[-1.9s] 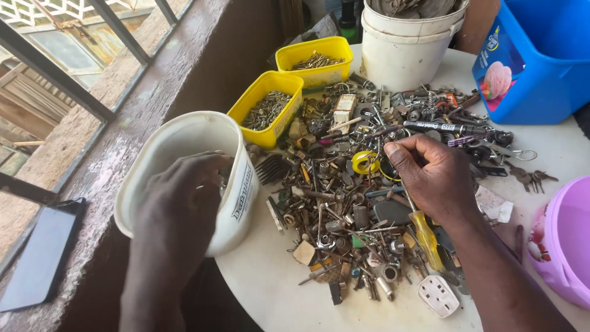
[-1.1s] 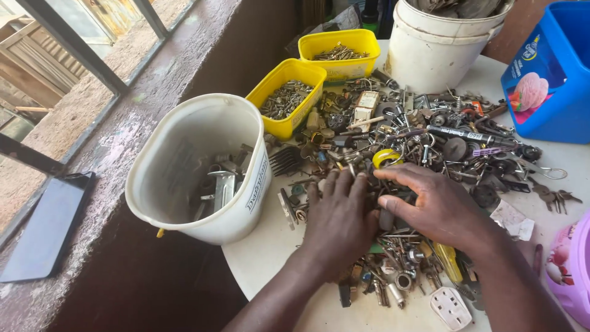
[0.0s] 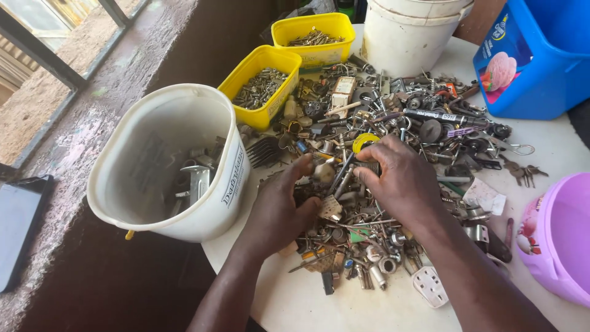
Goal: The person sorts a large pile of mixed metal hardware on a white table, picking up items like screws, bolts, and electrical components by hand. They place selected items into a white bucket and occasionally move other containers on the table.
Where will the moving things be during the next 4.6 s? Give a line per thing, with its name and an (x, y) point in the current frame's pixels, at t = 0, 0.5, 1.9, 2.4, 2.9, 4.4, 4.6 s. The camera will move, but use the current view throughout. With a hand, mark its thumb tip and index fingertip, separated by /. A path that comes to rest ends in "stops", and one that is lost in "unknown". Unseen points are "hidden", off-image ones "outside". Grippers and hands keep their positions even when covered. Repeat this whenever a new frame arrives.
yellow tape roll: (365, 144) (365, 144) (365, 144) (363, 144) (384, 140) (403, 132) (400, 134)
left hand: (316, 203)/(311, 154) (289, 224)/(295, 180) (301, 214)/(311, 204) (298, 214)/(310, 203) (300, 214)/(311, 205) (344, 148)/(347, 152) (355, 157)/(350, 151)
right hand: (357, 176)/(360, 161) (400, 196)/(411, 171) (399, 160)/(395, 152) (367, 156)/(392, 104) (423, 132)/(422, 126) (391, 137)/(391, 122) (391, 139)/(390, 124)

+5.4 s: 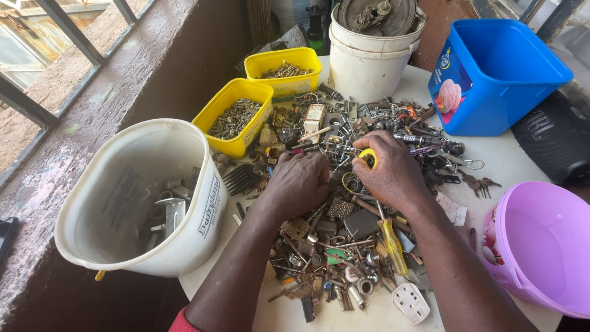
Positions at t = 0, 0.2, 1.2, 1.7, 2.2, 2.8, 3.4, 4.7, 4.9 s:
beige metal pipe fitting: hidden hidden hidden hidden hidden hidden hidden (248, 178) (266, 151)
dark metal fitting: hidden (311, 164) (172, 190) (146, 198) hidden hidden hidden hidden hidden
left hand: (329, 189)/(323, 180) (326, 177)/(325, 167) (171, 194)/(166, 179) (161, 193)/(147, 186) (204, 226)/(203, 212) (263, 193)/(263, 181) (269, 179)/(271, 163) (228, 280)/(244, 261) (240, 263)/(245, 246)
right hand: (359, 161)/(356, 147) (357, 161)/(357, 148) (361, 164)/(358, 150) (362, 166)/(359, 151) (360, 165)/(357, 149) (356, 164)/(356, 145) (346, 151)/(359, 140) (237, 180)/(245, 175) (266, 167)/(265, 160)

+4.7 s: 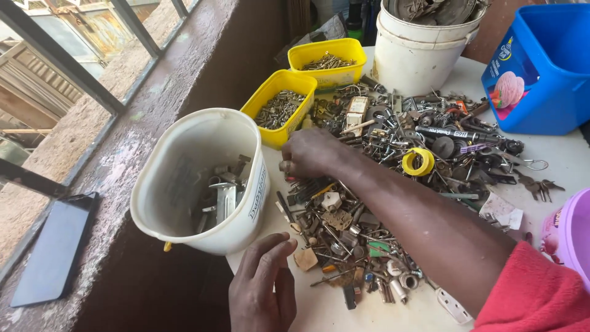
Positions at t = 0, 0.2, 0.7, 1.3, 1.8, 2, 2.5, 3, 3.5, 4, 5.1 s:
beige metal pipe fitting: (288, 167) (310, 140) (370, 178) (360, 187) (354, 192) (345, 198) (215, 186) (191, 216) stops
small threaded pipe fitting: hidden (273, 270) (345, 217) (338, 204) (343, 217) (330, 217) hidden hidden hidden hidden hidden
left hand: (278, 260)/(294, 244) (290, 246)/(294, 230) (350, 219)/(345, 184) (348, 218)/(341, 203) (360, 227)/(345, 197) (351, 219)/(342, 202) (212, 172)/(199, 149) (294, 161)/(300, 140) (298, 146)/(302, 141) (205, 170)/(205, 161) (319, 167)/(319, 166)
right hand: (281, 168)/(288, 164) (314, 155)/(311, 149) (387, 185)/(370, 174) (378, 201)/(365, 178) (371, 209)/(360, 179) (368, 218)/(354, 185) (377, 193)/(361, 167) (379, 189)/(369, 179) (425, 141)/(422, 137) (494, 139)/(480, 129) (395, 173)/(420, 136)

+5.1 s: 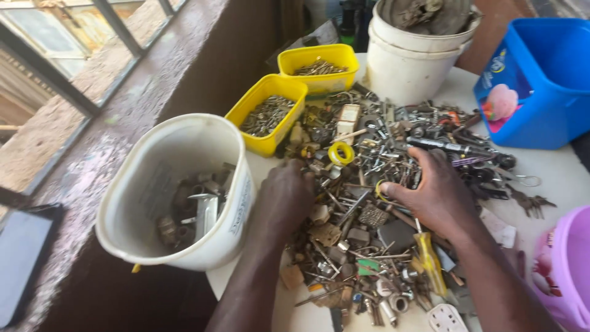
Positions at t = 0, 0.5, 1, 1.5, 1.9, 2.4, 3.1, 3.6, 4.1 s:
dark pen with blue tip: hidden hidden hidden (361, 216) (361, 216) (361, 216) (349, 213) (396, 172) (384, 177)
small white plug: (319, 214) (319, 214) (319, 214) (319, 214) (319, 214) (319, 214) (319, 214) (317, 203) (304, 192)
left hand: (305, 179)/(305, 178) (376, 202)/(383, 169) (338, 182)/(355, 153) (299, 173)/(299, 149) (291, 147)/(296, 145) (290, 175)/(292, 167) (316, 192)/(313, 183) (325, 212)/(325, 188) (294, 201)/(311, 178)
right hand: (383, 189)/(409, 151) (390, 183)/(404, 150) (390, 184)/(403, 154) (391, 189)/(405, 151) (394, 190)/(408, 153) (412, 172)/(417, 151) (358, 203)/(367, 194) (419, 165)/(427, 164) (416, 178)/(417, 171)

